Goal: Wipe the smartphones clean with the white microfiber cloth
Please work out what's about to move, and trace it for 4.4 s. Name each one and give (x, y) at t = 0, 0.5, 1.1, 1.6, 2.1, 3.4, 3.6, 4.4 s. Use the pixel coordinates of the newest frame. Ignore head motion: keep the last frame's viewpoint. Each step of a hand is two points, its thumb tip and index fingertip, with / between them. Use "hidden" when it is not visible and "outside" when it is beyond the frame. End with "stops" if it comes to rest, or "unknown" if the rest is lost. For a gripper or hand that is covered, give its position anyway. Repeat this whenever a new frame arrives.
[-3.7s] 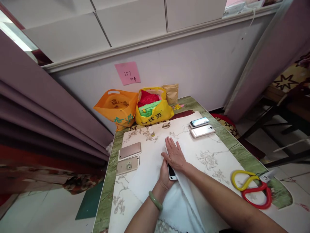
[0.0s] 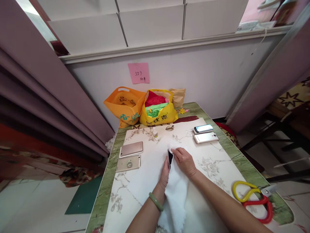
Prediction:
white microfiber cloth: (176, 191) (177, 189) (177, 189) (177, 192) (179, 197) (177, 200) (178, 200) (177, 203)
left hand: (167, 159)/(170, 153) (169, 156)/(177, 154) (169, 156)/(177, 153) (168, 156)/(179, 155) (166, 156)/(177, 154) stops
right hand: (174, 153)/(170, 150) (181, 152)/(178, 151) (184, 153)/(179, 151) (182, 160)/(177, 157) (181, 188)/(172, 182) (188, 184)/(183, 171) (186, 181)/(182, 176) (178, 178)/(179, 179)

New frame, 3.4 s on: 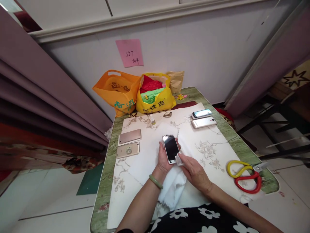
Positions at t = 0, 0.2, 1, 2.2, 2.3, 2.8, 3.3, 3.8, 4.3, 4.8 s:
left hand: (162, 141)/(175, 139) (162, 141)/(174, 138) (161, 142)/(174, 138) (161, 142)/(173, 138) (162, 142)/(175, 138) (164, 141)/(174, 139) (164, 142)/(176, 143) (164, 142)/(174, 144) (169, 144)/(174, 145) (164, 142)/(175, 142)
right hand: (184, 166)/(179, 155) (183, 163)/(179, 159) (175, 161)/(176, 162) (187, 147)/(189, 150) (186, 146)/(186, 147) (173, 142)/(173, 143) (173, 160)/(171, 161) (168, 151)/(169, 151) (167, 146)/(163, 145) (174, 172)/(171, 173)

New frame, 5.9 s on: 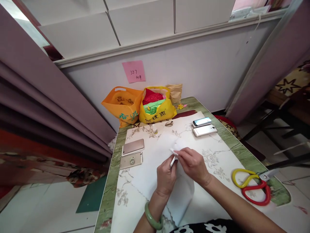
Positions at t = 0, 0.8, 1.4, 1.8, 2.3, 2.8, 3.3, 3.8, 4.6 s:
white and silver smartphone: (173, 161) (166, 174) (172, 165) (170, 164) (168, 166) (166, 167) (167, 165) (168, 165) (167, 169)
white microfiber cloth: (181, 186) (179, 188) (185, 181) (184, 184) (175, 171) (179, 187) (179, 187) (180, 185) (180, 184)
left hand: (174, 162)/(177, 157) (163, 183)/(164, 174) (166, 175)/(174, 170) (166, 174)/(160, 163) (171, 179)/(159, 165) (171, 176)/(160, 165) (171, 175)/(159, 163) (166, 175)/(160, 165) (167, 174)/(167, 168)
right hand: (179, 158)/(173, 154) (177, 160)/(173, 161) (201, 149)/(199, 149) (196, 152)/(194, 150) (166, 188)/(159, 175) (170, 184)/(169, 163) (173, 168)/(173, 151) (183, 159)/(180, 155) (181, 163)/(173, 154)

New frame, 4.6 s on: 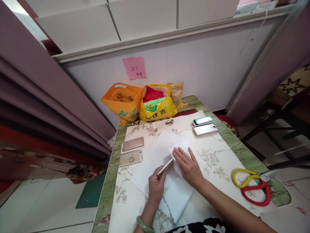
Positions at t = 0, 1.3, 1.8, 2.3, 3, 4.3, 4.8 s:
white and silver smartphone: (166, 168) (168, 164) (169, 163) (170, 162) (165, 156) (166, 164) (161, 162)
white microfiber cloth: (179, 183) (180, 185) (173, 170) (178, 186) (177, 189) (188, 164) (178, 164)
left hand: (166, 172)/(166, 166) (167, 173)/(166, 167) (166, 174)/(168, 175) (170, 171)/(169, 164) (169, 160)/(168, 163) (162, 167)/(158, 162) (151, 164)/(160, 158)
right hand: (180, 162)/(172, 153) (183, 158)/(178, 149) (168, 180)/(158, 172) (183, 160)/(179, 149) (182, 162)/(175, 151) (206, 146)/(205, 137) (167, 186)/(161, 172)

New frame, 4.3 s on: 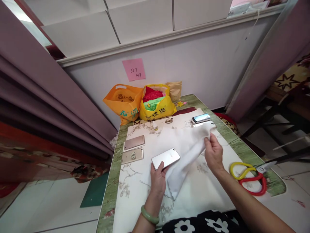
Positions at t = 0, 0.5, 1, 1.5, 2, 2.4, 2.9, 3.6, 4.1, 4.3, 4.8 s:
white and silver smartphone: (166, 159) (161, 158) (163, 157) (163, 159) (166, 160) (162, 164) (163, 162) (166, 161) (167, 160) (168, 160) (160, 167)
white microfiber cloth: (186, 159) (177, 158) (177, 162) (178, 170) (175, 176) (177, 172) (179, 170) (179, 169) (188, 165) (188, 167) (177, 175)
left hand: (162, 162)/(158, 158) (152, 159)/(160, 154) (163, 160)/(161, 156) (158, 161)/(160, 158) (155, 161)/(161, 158) (152, 161)/(161, 158) (151, 161)/(161, 155) (156, 161)/(163, 157) (160, 162)/(162, 160) (157, 161)/(162, 159) (154, 161)/(160, 155)
right hand: (203, 140)/(202, 133) (167, 178)/(161, 166) (183, 199)/(183, 203) (187, 159)/(184, 155) (182, 161)/(180, 154) (161, 169)/(162, 155) (166, 167)/(169, 150) (174, 158)/(173, 151) (213, 142)/(212, 140) (207, 141)/(207, 139) (166, 152)/(164, 146)

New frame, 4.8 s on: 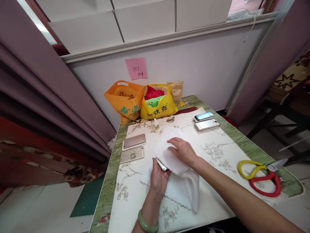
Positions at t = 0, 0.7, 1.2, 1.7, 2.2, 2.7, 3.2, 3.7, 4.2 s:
white and silver smartphone: (162, 164) (162, 160) (163, 160) (164, 160) (164, 161) (163, 161) (163, 161) (164, 160) (171, 157)
white microfiber cloth: (181, 173) (182, 173) (182, 175) (183, 175) (175, 162) (176, 160) (179, 163) (181, 165) (188, 174)
right hand: (169, 148)/(166, 142) (163, 166)/(162, 149) (166, 160)/(170, 143) (166, 165)/(168, 148) (163, 175)/(161, 155) (162, 182)/(159, 161) (165, 177)/(165, 157) (168, 175)/(168, 155) (189, 146)/(182, 143)

